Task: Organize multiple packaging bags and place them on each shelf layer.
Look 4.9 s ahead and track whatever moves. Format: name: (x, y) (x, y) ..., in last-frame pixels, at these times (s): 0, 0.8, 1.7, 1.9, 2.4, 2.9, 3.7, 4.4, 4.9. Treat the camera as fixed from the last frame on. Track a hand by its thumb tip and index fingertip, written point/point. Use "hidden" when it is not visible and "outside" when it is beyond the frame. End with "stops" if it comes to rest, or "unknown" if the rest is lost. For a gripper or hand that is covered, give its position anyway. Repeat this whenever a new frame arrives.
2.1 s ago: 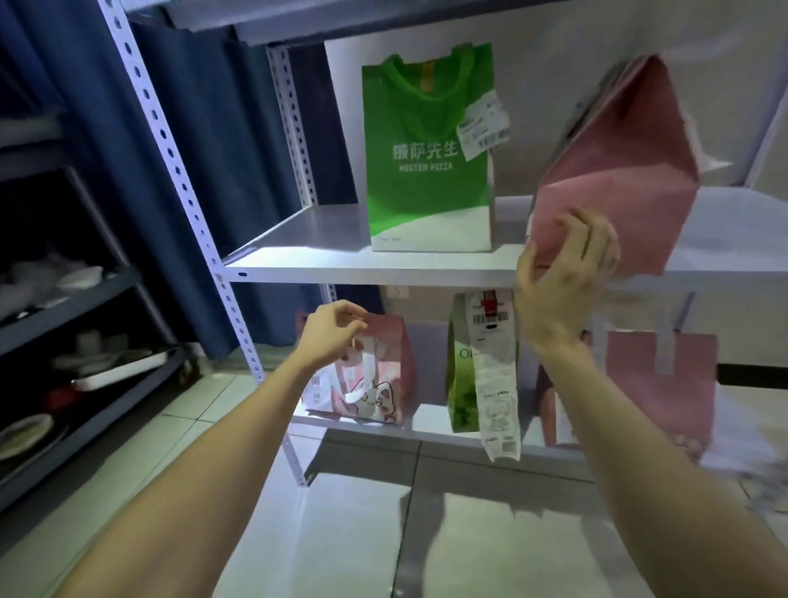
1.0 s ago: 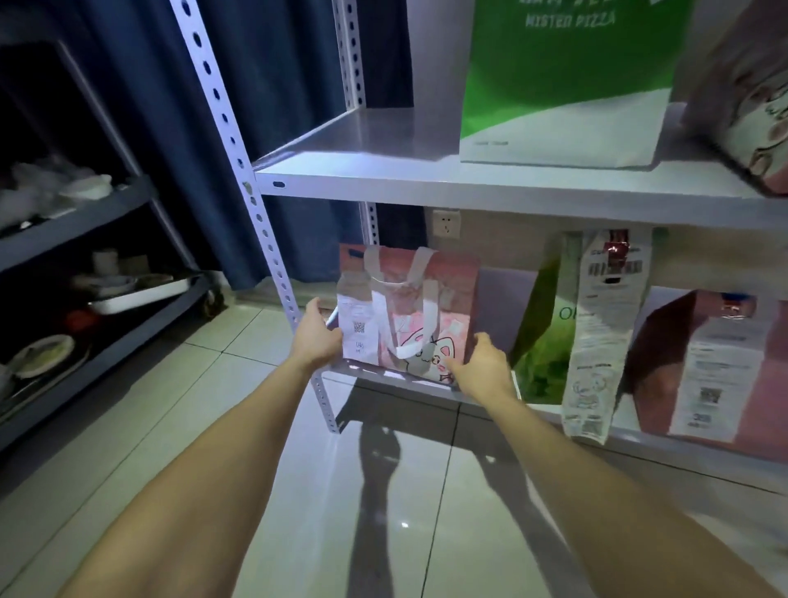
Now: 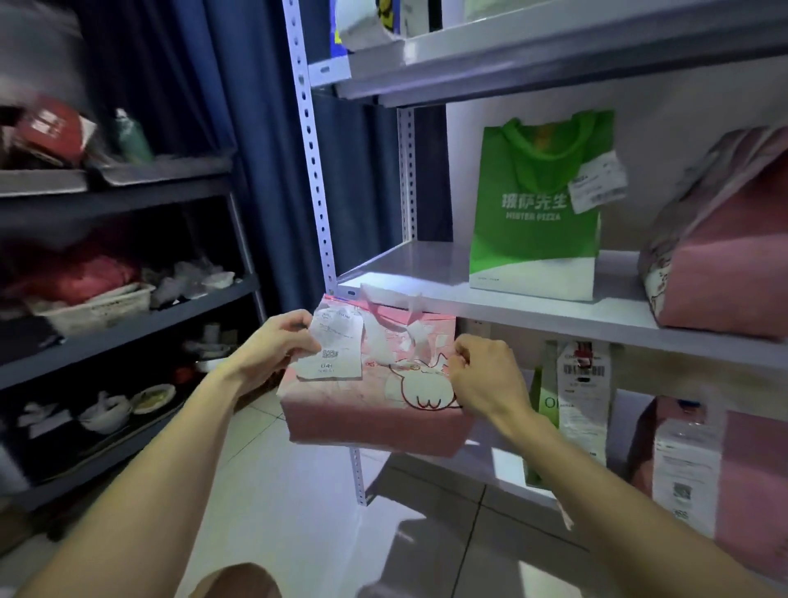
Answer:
pink cat bag with white receipt: (379, 370) (402, 235) (402, 226) stops
green Mister Pizza bag: (539, 207) (539, 207) (544, 203) (567, 205) (564, 210) (490, 260) (442, 389) (435, 382) (443, 394)
left hand: (321, 353)/(311, 342) (356, 290)/(332, 268) (442, 296)/(445, 266) (447, 308)/(459, 274) (509, 275)/(482, 244) (442, 334)/(453, 315) (405, 426)/(408, 422) (396, 432)/(389, 411) (528, 434)/(515, 417)
right hand: (463, 358)/(463, 374) (441, 279)/(452, 272) (542, 254)/(577, 248) (598, 265)/(592, 272) (610, 268)/(617, 285) (559, 340)/(555, 323) (500, 442)/(490, 450) (477, 452)/(485, 435) (595, 438)/(618, 423)

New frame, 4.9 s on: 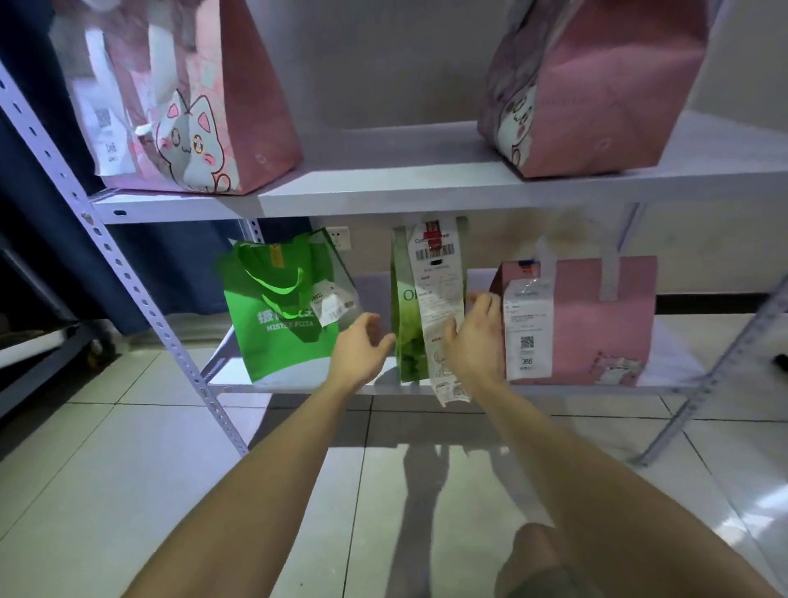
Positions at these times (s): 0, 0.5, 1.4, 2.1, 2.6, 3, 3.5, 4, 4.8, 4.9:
pink cat bag with white receipt: (172, 99) (172, 99) (172, 99) (172, 99) (172, 99) (187, 97) (198, 100) (211, 95) (194, 96) (194, 96)
narrow green bag with long receipt: (428, 302) (418, 325) outside (401, 36) (405, 15) stops
left hand: (394, 334)/(380, 320) (392, 334)/(392, 315) outside (370, 168)/(362, 98) (243, 165)/(241, 133) (137, 184)/(106, 146) (178, 189)/(88, 143) (180, 204)/(104, 150) (337, 149)/(326, 113) (347, 162)/(339, 130)
right hand: (455, 318)/(472, 298) (440, 342)/(437, 333) outside (424, 163)/(446, 125) (301, 104)/(315, 92) (240, 140)/(261, 154) (226, 162)/(262, 145) (254, 177)/(284, 150) (471, 123)/(477, 136) (466, 142)/(472, 154)

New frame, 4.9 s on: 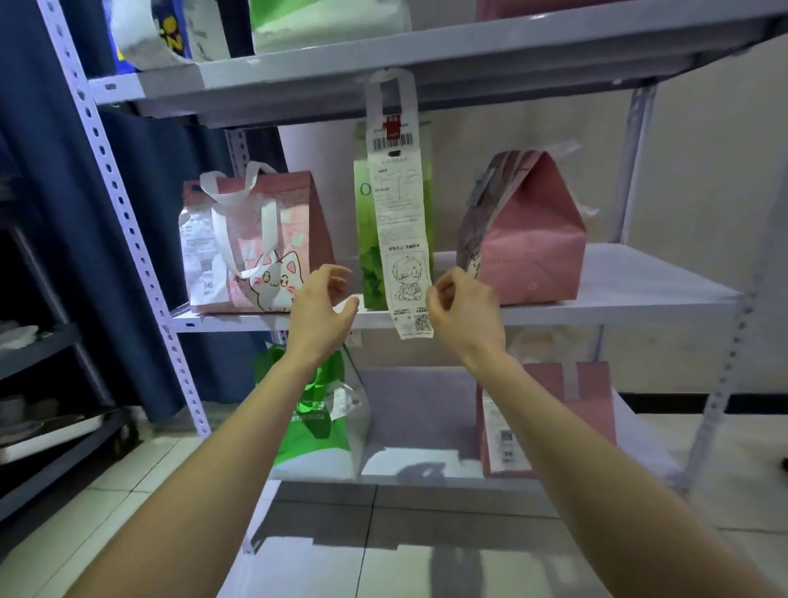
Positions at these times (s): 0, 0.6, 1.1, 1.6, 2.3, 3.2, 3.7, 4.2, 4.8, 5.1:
pink patterned cat bag with small label: (523, 231) (524, 220) (524, 220) (547, 225) (516, 414) (435, 430) (428, 419) (459, 413) stops
plain pink bag with receipt: (554, 413) (554, 413) (554, 413) (554, 413) (554, 413) (554, 413) (554, 413) (547, 410) (588, 449) (662, 446)
left hand: (354, 297)/(350, 278) (430, 298)/(436, 285) (467, 301)/(469, 281) (459, 312)/(451, 285) (441, 452)/(428, 415) (386, 472)/(378, 448) (396, 458)/(376, 452) (493, 462)/(483, 436) (529, 470)/(511, 448) (586, 469)/(574, 441)
right hand: (433, 288)/(438, 295) (538, 255)/(542, 248) (564, 248)/(589, 246) (629, 260)/(626, 263) (580, 456)/(584, 458) (496, 458)/(500, 433) (499, 452)/(502, 442) (603, 439)/(605, 442) (654, 492)/(676, 487) (753, 482)/(787, 476)

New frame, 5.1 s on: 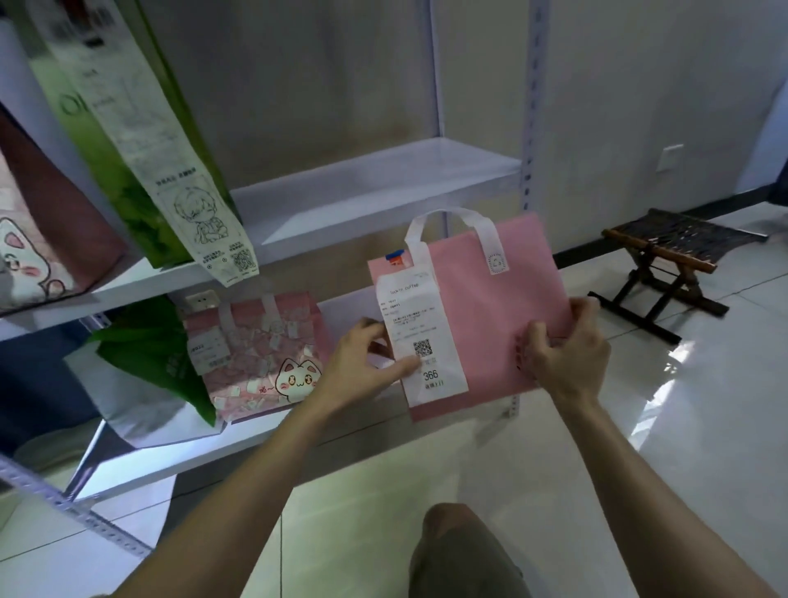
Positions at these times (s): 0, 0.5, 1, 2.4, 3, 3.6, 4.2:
green Mister Pizza bag: (145, 374) (145, 374) (145, 374) (145, 374) (145, 374) (145, 374) (110, 379)
pink patterned cat bag with small label: (261, 358) (261, 358) (261, 358) (261, 358) (253, 356) (208, 403) (40, 542)
plain pink bag with receipt: (474, 317) (393, 101) (345, 136) (389, 155) stops
left hand: (418, 359)/(408, 338) (347, 155)/(304, 113) (318, 205)/(265, 137) (300, 251)/(249, 203) (226, 381)/(188, 363) (158, 404)/(155, 401) outside
right hand: (539, 322)/(560, 309) (479, 118)/(507, 100) (396, 162)/(420, 117) (399, 202)/(413, 203) (314, 347)/(317, 344) (286, 362)/(286, 363) (166, 378)/(170, 368)

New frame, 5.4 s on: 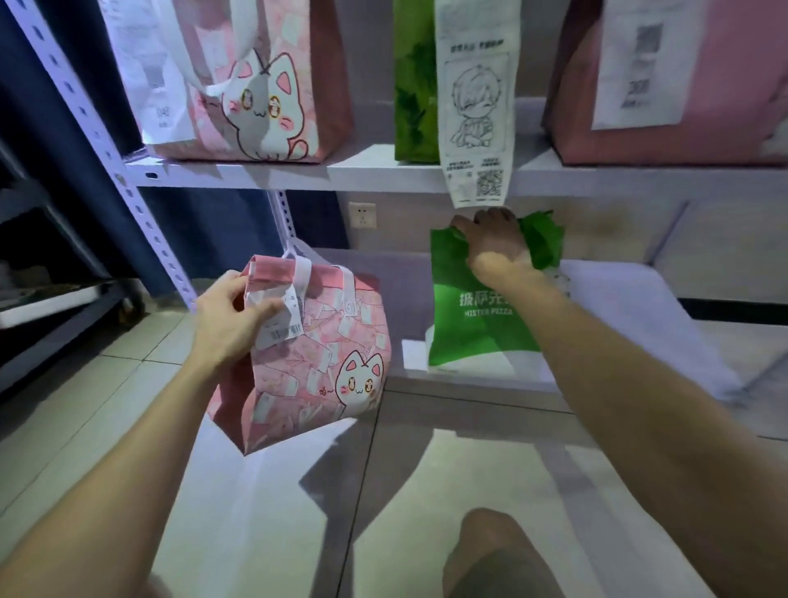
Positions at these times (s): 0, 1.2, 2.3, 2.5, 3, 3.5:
green Mister Pizza bag: (490, 300) (542, 300) (542, 300) (542, 300) (542, 300) (514, 292)
pink patterned cat bag with small label: (308, 355) (325, 314) (325, 295) stops
left hand: (280, 300)/(274, 300) (286, 269)/(282, 256) (300, 346)/(276, 315) (289, 354)/(256, 328) (412, 403)/(407, 382) (467, 364)/(458, 318)
right hand: (479, 244)/(465, 226) (402, 327)/(409, 330) (372, 344)/(396, 306) (380, 348)/(412, 313) (494, 372)/(503, 368) (529, 367)/(549, 337)

